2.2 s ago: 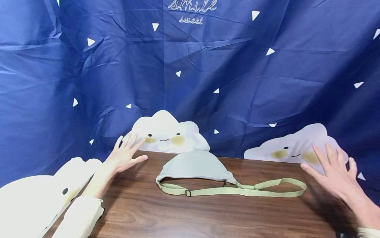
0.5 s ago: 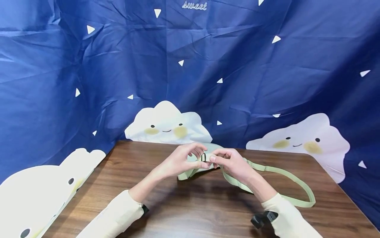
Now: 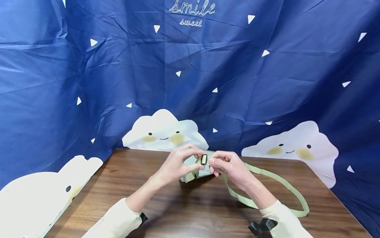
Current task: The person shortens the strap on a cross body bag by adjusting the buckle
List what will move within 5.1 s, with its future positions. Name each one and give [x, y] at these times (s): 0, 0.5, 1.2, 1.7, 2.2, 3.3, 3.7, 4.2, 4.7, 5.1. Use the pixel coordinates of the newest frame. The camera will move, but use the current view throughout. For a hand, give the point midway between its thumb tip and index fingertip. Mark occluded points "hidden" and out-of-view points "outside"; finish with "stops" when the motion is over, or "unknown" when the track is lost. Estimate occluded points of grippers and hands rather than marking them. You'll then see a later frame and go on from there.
pale green crossbody bag with strap: [201, 165] [201, 170] [202, 172] [201, 172] [202, 171] [202, 173] [203, 177] [203, 176] [204, 175] [211, 169]
left hand: [210, 162] [212, 156] [213, 162] [213, 164] [212, 164] [213, 164] [215, 169] stops
right hand: [213, 163] [214, 162] [215, 165] [217, 165] [219, 164] [221, 166] [220, 170] [218, 172] [220, 169] [232, 155]

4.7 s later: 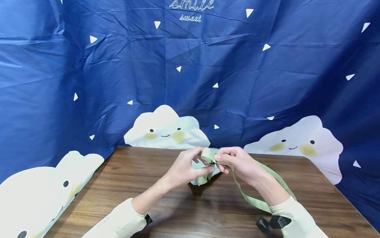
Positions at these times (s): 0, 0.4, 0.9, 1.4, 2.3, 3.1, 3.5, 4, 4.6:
pale green crossbody bag with strap: [205, 168] [211, 161] [215, 160] [210, 169] [207, 170] stops
left hand: [216, 163] [217, 163] [215, 162] [220, 155] [217, 157] [216, 159] stops
right hand: [221, 161] [232, 146] [243, 139] [225, 156] [224, 160] stops

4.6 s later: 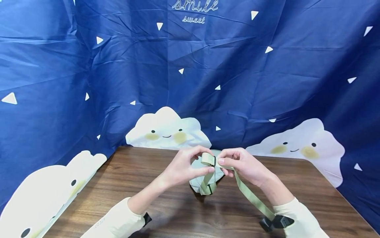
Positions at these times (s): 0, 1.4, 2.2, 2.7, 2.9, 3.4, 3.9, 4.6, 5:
pale green crossbody bag with strap: [207, 175] [211, 182] [209, 176] [211, 172] [217, 169] [223, 168] [223, 167] [216, 166] [215, 165]
left hand: [218, 163] [222, 171] [221, 167] [222, 170] [224, 171] [222, 179] [226, 184] [200, 174] [203, 174]
right hand: [223, 164] [227, 171] [224, 167] [226, 163] [232, 156] [252, 147] [250, 149] [255, 145] [243, 150]

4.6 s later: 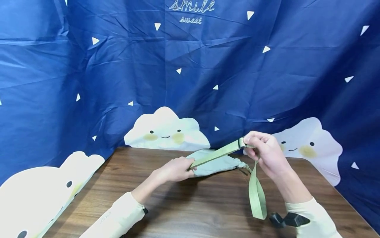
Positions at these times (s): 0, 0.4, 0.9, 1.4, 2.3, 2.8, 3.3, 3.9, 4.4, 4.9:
left hand: [197, 172] [200, 172] [217, 160] [215, 159] [215, 161] [215, 162] [213, 160] [213, 161] [214, 162] [215, 163]
right hand: [249, 143] [237, 148] [222, 161] [226, 161] [227, 159] [224, 161] [224, 160] [223, 161] [222, 163] [221, 164]

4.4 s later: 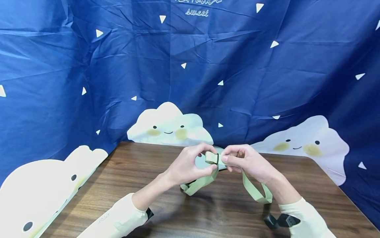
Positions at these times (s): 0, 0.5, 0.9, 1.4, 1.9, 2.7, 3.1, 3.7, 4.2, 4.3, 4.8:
pale green crossbody bag with strap: [210, 163] [210, 163] [210, 163] [217, 160] [222, 161] [213, 168] [210, 173] stops
left hand: [219, 160] [220, 161] [221, 161] [221, 160] [221, 161] [226, 155] [224, 157] [225, 159] [223, 158] stops
right hand: [227, 160] [226, 162] [224, 164] [231, 154] [251, 142] [233, 154] [229, 159] stops

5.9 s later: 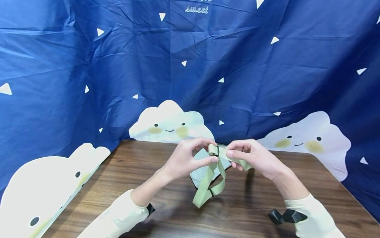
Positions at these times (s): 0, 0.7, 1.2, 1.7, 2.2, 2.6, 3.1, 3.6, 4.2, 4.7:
pale green crossbody bag with strap: [209, 169] [208, 168] [209, 168] [209, 169] [212, 168] [214, 168] [224, 164] [224, 163] [219, 167] [213, 158]
left hand: [221, 154] [221, 153] [223, 156] [223, 157] [225, 160] [222, 159] [224, 163] [222, 179] [201, 172] [208, 162]
right hand: [231, 156] [233, 156] [230, 157] [231, 158] [227, 162] [229, 155] [247, 141] [267, 132] [311, 122] [245, 142]

